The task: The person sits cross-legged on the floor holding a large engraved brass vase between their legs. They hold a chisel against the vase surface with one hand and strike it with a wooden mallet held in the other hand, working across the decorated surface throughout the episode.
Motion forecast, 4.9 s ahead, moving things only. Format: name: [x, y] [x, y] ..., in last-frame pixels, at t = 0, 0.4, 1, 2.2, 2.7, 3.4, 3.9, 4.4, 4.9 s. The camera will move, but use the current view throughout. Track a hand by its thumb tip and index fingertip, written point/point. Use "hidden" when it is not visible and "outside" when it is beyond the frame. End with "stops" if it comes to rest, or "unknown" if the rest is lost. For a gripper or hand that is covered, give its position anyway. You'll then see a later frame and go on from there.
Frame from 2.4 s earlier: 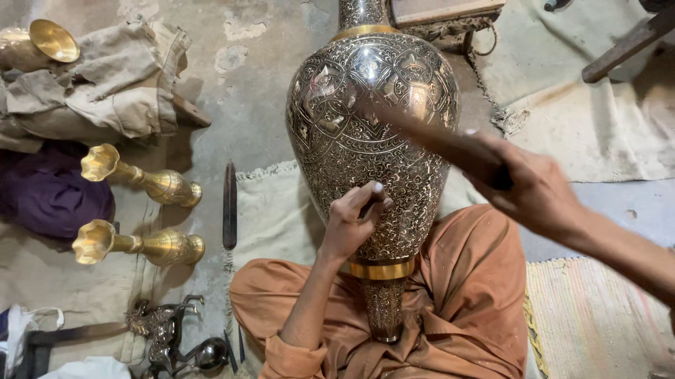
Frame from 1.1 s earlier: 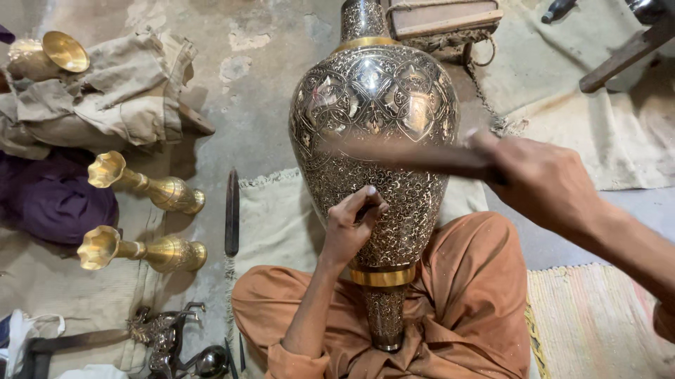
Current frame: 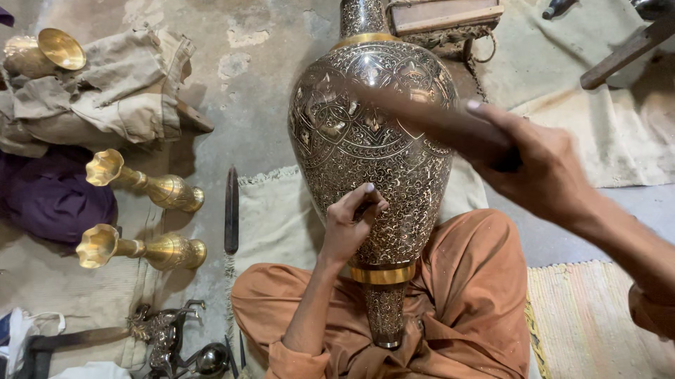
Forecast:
flat wooden mallet stick: [438, 121] [501, 62] [412, 184] [414, 144] [493, 101] [403, 179] [527, 73] [412, 154] [408, 178]
small metal chisel: [366, 198] [367, 198] [366, 213] [371, 201] [372, 199] [368, 209] [373, 197] stops
right hand: [464, 155]/[470, 103] [500, 150]/[525, 110] [501, 166]/[467, 142] [469, 172]/[464, 134] [476, 162]/[486, 126] [485, 172]/[458, 143] [487, 146]/[516, 122] [462, 187]/[451, 143] [478, 192]/[463, 160]

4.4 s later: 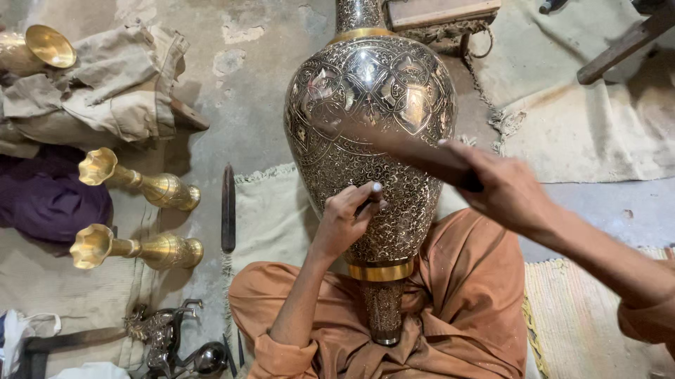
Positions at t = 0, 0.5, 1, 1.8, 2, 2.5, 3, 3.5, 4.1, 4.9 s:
flat wooden mallet stick: [409, 151] [405, 174] [474, 165] [472, 169] [427, 187] [593, 132] [463, 182] [485, 152] [452, 193] [448, 198]
small metal chisel: [370, 197] [373, 198] [374, 197] [380, 198] [375, 201] [381, 198] stops
left hand: [380, 205]/[380, 190] [380, 205]/[385, 192] [385, 206]/[385, 187] [382, 205]/[390, 189] [383, 204]/[393, 186] [380, 207]/[393, 189] [377, 204]/[397, 189] [374, 206]/[400, 189] [385, 204]/[406, 192] [388, 207]/[406, 194]
right hand: [459, 183]/[448, 139] [475, 188]/[460, 155] [503, 205]/[517, 172] [505, 184]/[531, 151] [493, 196]/[482, 174] [505, 178]/[539, 158] [481, 198]/[510, 159] [471, 202]/[486, 182] [488, 210]/[508, 180] [493, 216]/[488, 187]

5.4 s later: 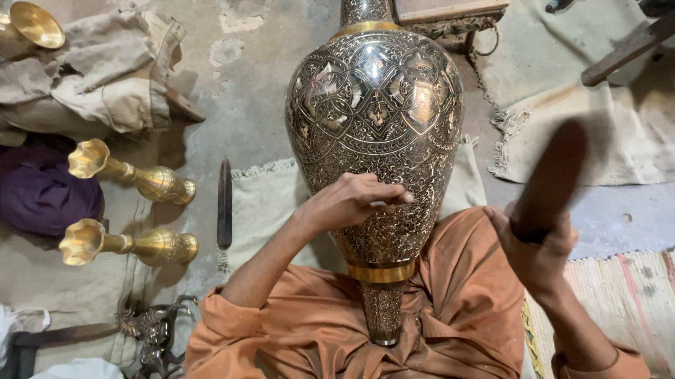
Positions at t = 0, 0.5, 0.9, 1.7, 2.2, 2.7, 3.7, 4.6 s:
flat wooden mallet stick: [551, 181] [460, 195] [453, 185] [608, 139] [445, 183] [469, 189] [427, 188] [509, 188]
small metal chisel: [394, 199] [382, 195] [383, 188] [384, 189] [379, 194] [387, 192] [379, 196] [391, 196]
left hand: [387, 207]/[407, 194] [390, 201]/[400, 189] [388, 202]/[396, 178] [379, 198]/[398, 179] [386, 200]/[398, 187] [383, 203]/[401, 187] [385, 201]/[403, 188] [387, 204]/[406, 191]
right hand: [498, 207]/[532, 196] [501, 222]/[509, 189] [515, 202]/[502, 175] [501, 187]/[531, 175] [493, 200]/[507, 173] [488, 203]/[502, 181] [484, 197]/[490, 179] [485, 213]/[533, 185]

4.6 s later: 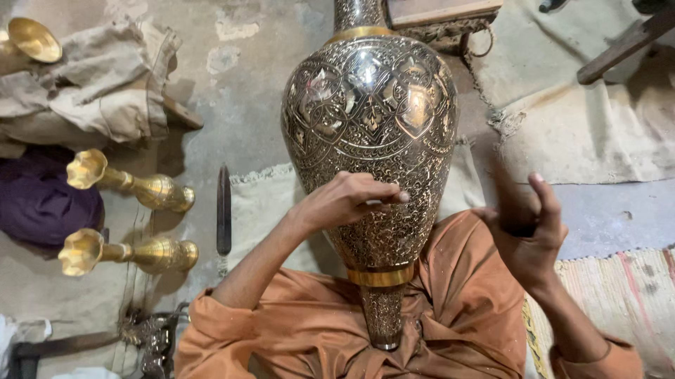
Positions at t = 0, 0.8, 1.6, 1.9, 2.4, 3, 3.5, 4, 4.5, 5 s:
flat wooden mallet stick: [506, 189] [431, 202] [466, 180] [489, 157] [469, 171] [452, 158] [491, 88] [434, 156] [547, 74] [435, 155]
small metal chisel: [389, 199] [382, 201] [381, 186] [382, 188] [375, 190] [372, 181] [372, 183] [371, 188] [375, 184] [377, 184]
left hand: [385, 208]/[404, 194] [380, 205]/[401, 193] [381, 197]/[394, 175] [379, 200]/[394, 182] [388, 197]/[391, 179] [385, 192]/[380, 173] stops
right hand: [483, 214]/[531, 186] [491, 215]/[485, 192] [504, 214]/[514, 180] [491, 199]/[521, 166] [527, 192]/[526, 162] [535, 160]/[518, 138] [499, 153]/[531, 103] [502, 159]/[496, 123] [496, 161]/[520, 136] [498, 162]/[504, 127]

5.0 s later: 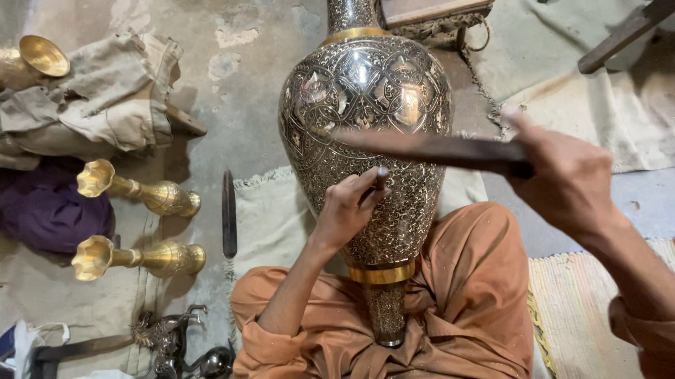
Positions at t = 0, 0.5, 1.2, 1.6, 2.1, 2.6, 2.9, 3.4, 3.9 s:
flat wooden mallet stick: [432, 151] [469, 151] [421, 168] [524, 123] [423, 171] [585, 95] [581, 113] [451, 178] [452, 179]
small metal chisel: [377, 182] [379, 186] [373, 193] [382, 182] [374, 192] [386, 185] [386, 184] [389, 185] [389, 190]
left hand: [384, 190]/[382, 171] [384, 195]/[386, 174] [386, 193]/[389, 175] [384, 193]/[389, 170] [388, 193]/[395, 178] [385, 196]/[398, 172] [384, 196]/[396, 176] [380, 194]/[402, 175] [383, 198]/[403, 185]
right hand: [496, 155]/[500, 120] [483, 171]/[493, 134] [481, 172]/[479, 142] [495, 162]/[526, 130] [495, 174]/[486, 153] [486, 175]/[506, 162] [485, 178]/[510, 150] [477, 203]/[483, 167] [477, 201]/[494, 169]

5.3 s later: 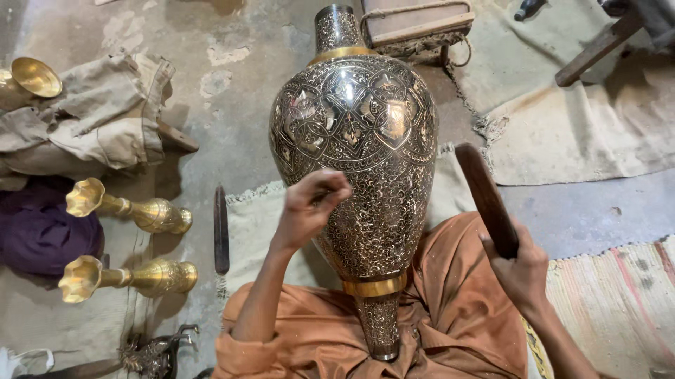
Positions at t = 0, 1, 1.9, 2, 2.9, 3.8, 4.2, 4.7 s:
flat wooden mallet stick: [486, 200] [457, 268] [463, 304] [463, 304] [463, 304] [463, 304] [463, 304] [459, 277]
small metal chisel: [328, 193] [271, 224] hidden hidden hidden [249, 246] [232, 297] [294, 254]
left hand: [346, 193]/[345, 182] [275, 208]/[269, 203] [313, 201]/[323, 195] [310, 201]/[321, 196] [284, 194]/[296, 180] [261, 228]/[247, 226] [240, 284]/[229, 298] [305, 262]/[303, 249]
right hand: [483, 233]/[507, 212] [469, 275]/[483, 248] [458, 127]/[424, 133] [458, 130]/[427, 137] [423, 134]/[396, 139] [440, 167]/[431, 166] [450, 267]/[451, 243] [475, 302]/[475, 274]

